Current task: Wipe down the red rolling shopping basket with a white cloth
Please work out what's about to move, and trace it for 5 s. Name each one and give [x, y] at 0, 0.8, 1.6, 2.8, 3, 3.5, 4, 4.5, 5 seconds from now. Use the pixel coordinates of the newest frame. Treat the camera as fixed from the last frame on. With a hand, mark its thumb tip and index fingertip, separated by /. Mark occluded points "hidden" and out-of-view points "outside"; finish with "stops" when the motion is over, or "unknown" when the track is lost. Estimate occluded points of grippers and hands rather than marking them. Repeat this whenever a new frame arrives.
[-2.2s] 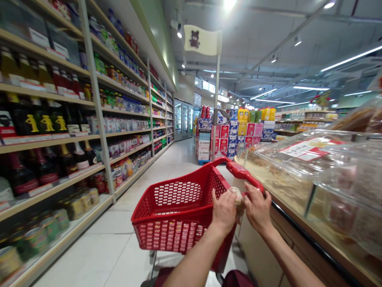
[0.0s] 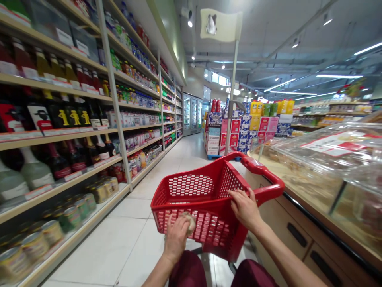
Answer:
white cloth: [189, 222] [222, 214] [257, 215] [235, 187] [228, 190] [233, 193] [238, 186] [236, 192] [262, 184]
left hand: [188, 222]/[193, 220] [224, 214]/[227, 216] [260, 211]/[261, 214] [215, 211]/[216, 194] [219, 207]/[217, 189] [234, 188]/[242, 190] [213, 211]/[211, 195] [214, 215]/[214, 196] [213, 217]/[215, 195]
right hand: [234, 199]/[228, 191] [252, 196]/[246, 186] [271, 193]/[262, 182] [243, 191]/[236, 187] [242, 193]/[234, 191] [235, 202]/[233, 184] [243, 189]/[235, 185] [246, 193]/[237, 187] [261, 198]/[250, 188]

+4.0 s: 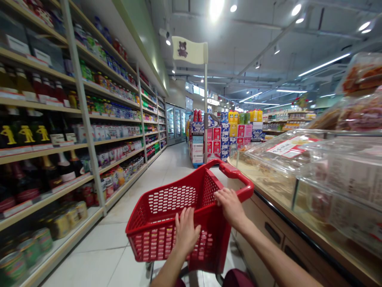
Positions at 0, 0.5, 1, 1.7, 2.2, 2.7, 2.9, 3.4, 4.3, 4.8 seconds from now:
white cloth: [217, 195] [215, 202] [237, 191] [225, 223] [210, 223] [187, 221] [185, 230] [162, 246] [173, 232] [187, 221]
left hand: [195, 226]/[193, 209] [196, 231]/[195, 209] [195, 233]/[196, 209] [191, 237]/[191, 212] [180, 240]/[181, 217] [164, 245]/[165, 221] [157, 249]/[160, 224] [129, 258]/[139, 230] [150, 248]/[160, 223] [167, 242]/[177, 218]
right hand: [221, 199]/[214, 195] [224, 202]/[216, 197] [237, 205]/[227, 196] [227, 232]/[218, 225] [215, 235]/[205, 227] [192, 238]/[183, 230] [185, 244]/[176, 239] [155, 262]/[150, 257] [173, 249]/[168, 242] [193, 239]/[185, 230]

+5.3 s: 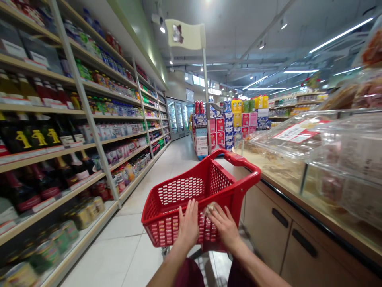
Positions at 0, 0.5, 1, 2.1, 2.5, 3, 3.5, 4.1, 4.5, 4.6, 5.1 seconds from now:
red rolling shopping basket: [196, 201] [194, 201] [193, 202] [192, 205] [192, 205] [194, 197] [193, 193] [196, 191] [195, 192] [197, 192] [201, 191]
white cloth: [209, 210] [224, 215] [231, 207] [235, 178] [227, 182] [234, 179] [229, 178] [224, 176] [220, 179] [211, 188] [215, 188]
left hand: [189, 222]/[197, 202] [199, 219]/[207, 199] [197, 221]/[206, 200] [202, 222]/[206, 199] [202, 222]/[206, 199] [204, 217]/[205, 197] [205, 210]/[205, 193] [205, 210]/[206, 193] [204, 212]/[205, 194] [205, 212]/[206, 195] [205, 217]/[206, 198]
right hand: [216, 219]/[207, 213] [231, 217]/[222, 211] [244, 208]/[233, 201] [240, 182]/[231, 181] [236, 184]/[230, 182] [241, 182]/[233, 181] [235, 181]/[231, 179] [224, 180]/[219, 177] [221, 183]/[216, 181] [217, 188]/[211, 186] [221, 189]/[215, 186]

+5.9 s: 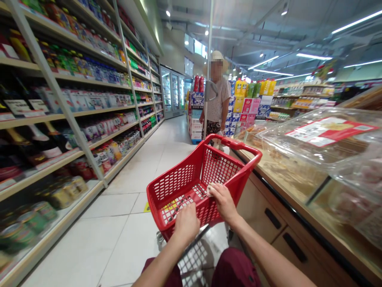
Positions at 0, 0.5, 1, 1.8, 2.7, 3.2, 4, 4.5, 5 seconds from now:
red rolling shopping basket: [193, 190] [196, 197] [198, 197] [205, 189] [207, 185] [204, 183] [200, 185] [208, 189] [210, 189]
white cloth: [209, 191] [222, 192] [225, 186] [229, 198] [230, 215] [223, 218] [212, 224] [220, 229] hidden
left hand: [194, 218]/[195, 208] [205, 220]/[211, 218] unknown
right hand: [212, 195]/[207, 190] [224, 195]/[218, 192] [226, 187]/[223, 186] [234, 201]/[227, 201] [235, 221]/[227, 218] [230, 223]/[225, 200] [222, 209]/[218, 199] [230, 212]/[225, 204] [230, 215]/[225, 208]

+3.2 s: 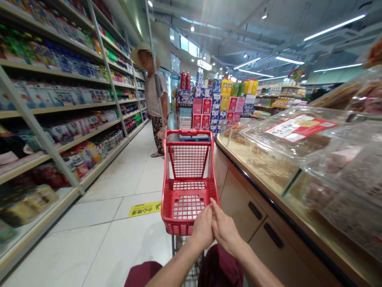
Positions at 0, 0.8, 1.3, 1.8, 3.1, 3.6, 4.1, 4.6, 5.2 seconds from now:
red rolling shopping basket: [189, 183] [185, 186] [194, 189] [196, 188] [196, 182] [197, 181] stops
white cloth: [209, 217] [198, 224] [206, 228] hidden [201, 203] [216, 214] [206, 203] [197, 213] [197, 213]
left hand: [214, 220]/[215, 207] [193, 230]/[198, 223] [200, 235]/[208, 224] unknown
right hand: [215, 222]/[210, 199] [207, 208]/[203, 198] [215, 210]/[211, 202] [216, 212]/[211, 206] [198, 209]/[200, 195] [204, 218]/[196, 208] [210, 199]/[211, 194] [194, 219]/[195, 203] [186, 212]/[180, 203]

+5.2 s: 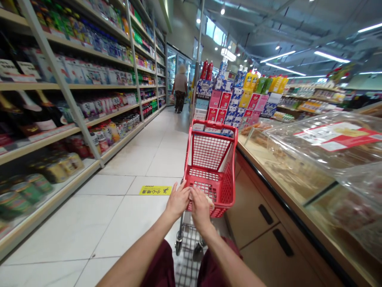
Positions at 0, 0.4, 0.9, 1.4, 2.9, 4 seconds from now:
red rolling shopping basket: [210, 171] [207, 174] [205, 171] [200, 168] stops
white cloth: [208, 203] [222, 194] [207, 198] [192, 194] [205, 192] [206, 190]
left hand: [190, 197]/[193, 194] [191, 199]/[192, 198] [185, 199]/[186, 197] [187, 198]/[190, 197] [179, 203]/[187, 194] [182, 209]/[192, 193]
right hand: [198, 200]/[193, 190] [225, 200]/[223, 189] [207, 205]/[202, 197] [195, 200]/[190, 190] [212, 203]/[204, 193] [215, 202]/[209, 194]

